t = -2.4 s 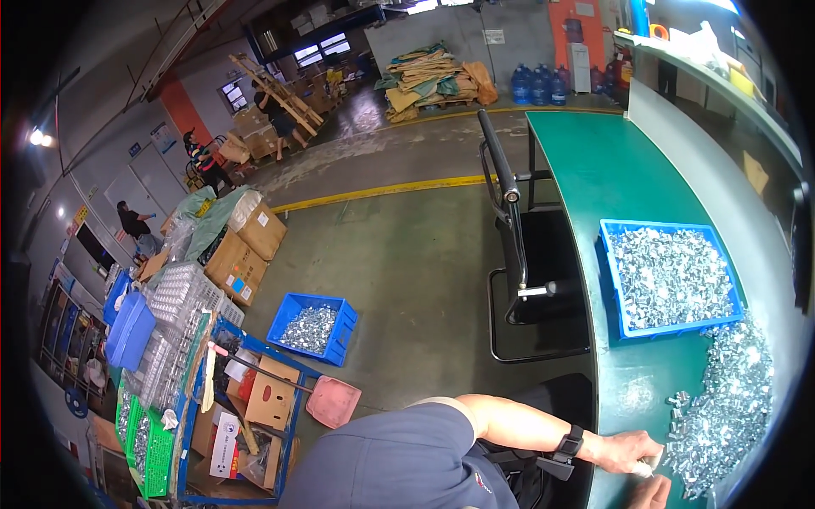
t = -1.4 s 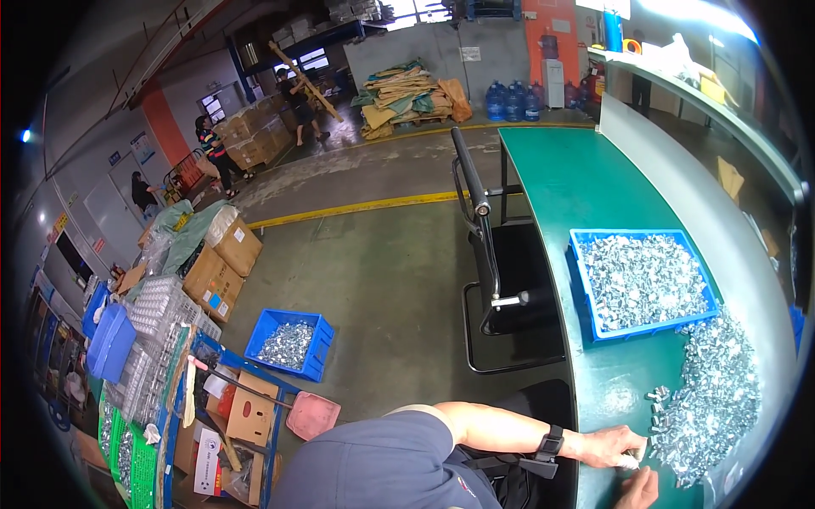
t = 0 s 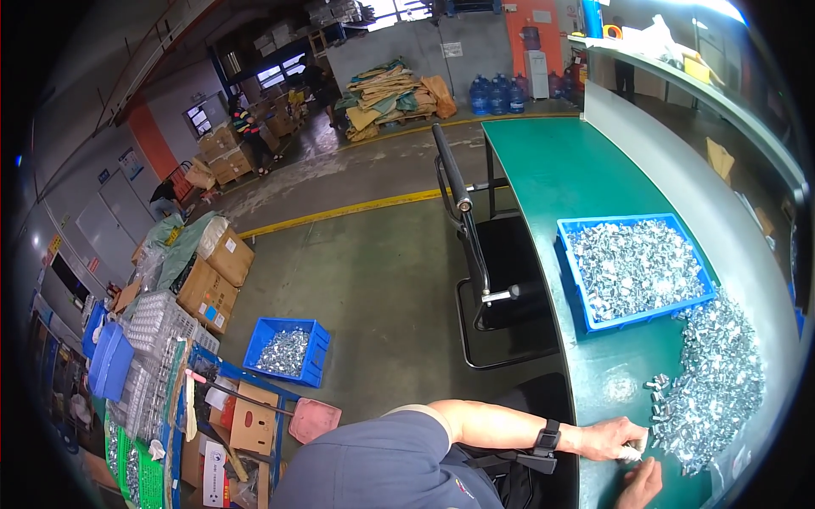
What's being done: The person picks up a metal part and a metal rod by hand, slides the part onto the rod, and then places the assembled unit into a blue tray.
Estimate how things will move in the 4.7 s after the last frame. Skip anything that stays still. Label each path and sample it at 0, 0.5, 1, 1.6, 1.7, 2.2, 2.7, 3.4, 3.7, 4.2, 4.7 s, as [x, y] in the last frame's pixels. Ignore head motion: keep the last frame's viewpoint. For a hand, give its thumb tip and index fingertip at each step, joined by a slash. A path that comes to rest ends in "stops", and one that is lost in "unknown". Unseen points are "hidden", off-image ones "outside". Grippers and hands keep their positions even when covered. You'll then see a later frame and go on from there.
left hand: [637, 456]/[631, 451] [634, 458]/[631, 452] [633, 458]/[629, 452] [634, 456]/[631, 450] [634, 456]/[631, 450] [636, 455]/[632, 449] [633, 462]/[634, 453] [631, 460]/[632, 450] [635, 457]/[635, 448] [649, 402]/[647, 394] [640, 377]/[651, 364]
right hand: [649, 459]/[640, 464] [644, 461]/[640, 462] [643, 460]/[638, 461] [644, 460]/[636, 465] [644, 460]/[637, 463] [648, 458]/[639, 461] [649, 460]/[632, 475] [651, 455]/[635, 471] [658, 454]/[644, 467] [666, 458]/[651, 467] [656, 454]/[643, 461]

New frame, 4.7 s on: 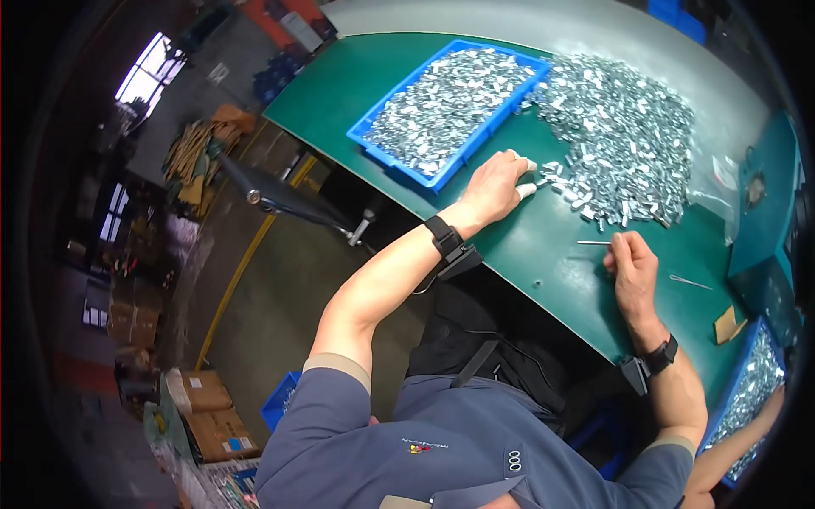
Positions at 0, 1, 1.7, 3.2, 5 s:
small silver metal part: hidden [580, 230] [595, 248] [594, 249] hidden
left hand: [532, 187]/[531, 169] [576, 229]/[574, 223] [594, 257]/[593, 247] [594, 257]/[589, 250] [556, 204]/[557, 196]

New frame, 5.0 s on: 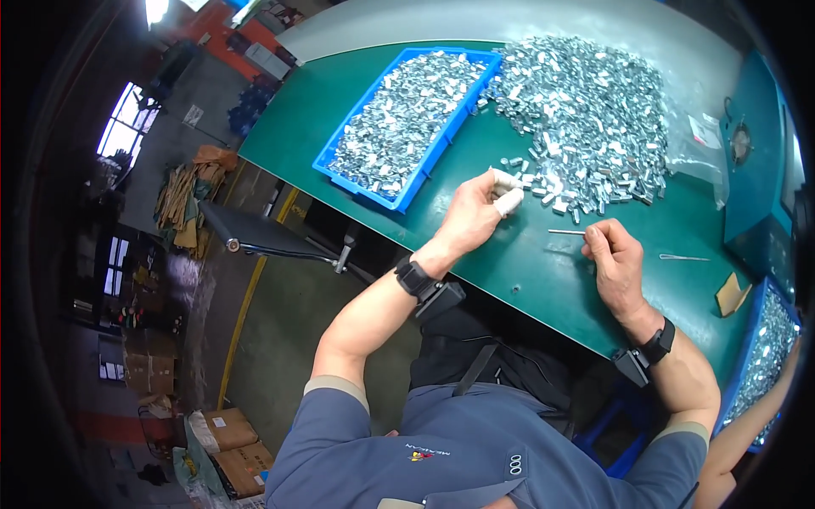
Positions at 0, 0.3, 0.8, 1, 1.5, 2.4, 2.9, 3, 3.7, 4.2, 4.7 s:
thin metal rod: [569, 232] [563, 229] [582, 238] [592, 240] [575, 228] [562, 225] [568, 240] [563, 238] [583, 232] [564, 233] [584, 235]
small silver metal part: [523, 187] [544, 224] [569, 239] [581, 241] [512, 209] hidden hidden hidden hidden hidden hidden
small silver metal part: hidden hidden hidden hidden hidden [536, 220] [554, 241] [555, 238] [570, 235] [548, 234] [572, 237]
left hand: [523, 199]/[524, 190] [541, 218]/[547, 212] [567, 238]/[565, 235] [575, 240]/[573, 238] [510, 206]/[510, 200] [535, 226]/[534, 212] [552, 249]/[556, 235] [556, 248]/[559, 234] [573, 245]/[562, 236] [548, 242]/[548, 228] [569, 248]/[565, 236]

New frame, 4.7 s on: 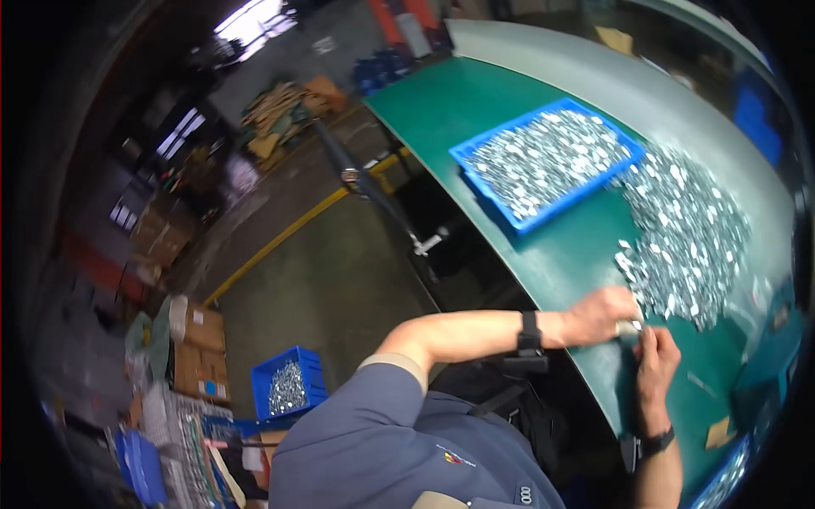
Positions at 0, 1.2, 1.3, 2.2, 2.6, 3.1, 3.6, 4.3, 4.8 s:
thin metal rod: [642, 328] [630, 327] [634, 331] [625, 319] [633, 316] [643, 328] [639, 328] [630, 311] [634, 313]
small silver metal part: [637, 324] [619, 325] [625, 329] hidden hidden hidden hidden hidden hidden
small silver metal part: hidden hidden hidden hidden [618, 301] [632, 321] [631, 322] hidden hidden
left hand: [630, 332]/[632, 320] [617, 335]/[615, 323] [619, 338]/[618, 326] [611, 247]/[621, 237] [619, 301]/[623, 292] [632, 323]/[631, 318] [629, 325]/[627, 323] [587, 229]/[586, 226] [615, 266]/[613, 258]

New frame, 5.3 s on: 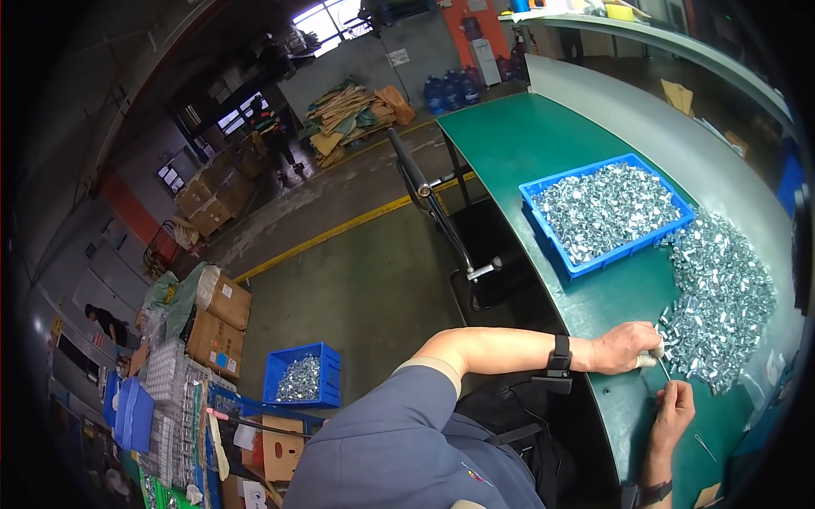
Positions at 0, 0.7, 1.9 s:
thin metal rod: [665, 370] [656, 379] [698, 372]
left hand: [650, 366]/[653, 355] [644, 377]/[646, 370] [600, 227]/[598, 211]
right hand: [673, 382]/[666, 390] [665, 386]/[659, 394] [722, 355]/[710, 369]

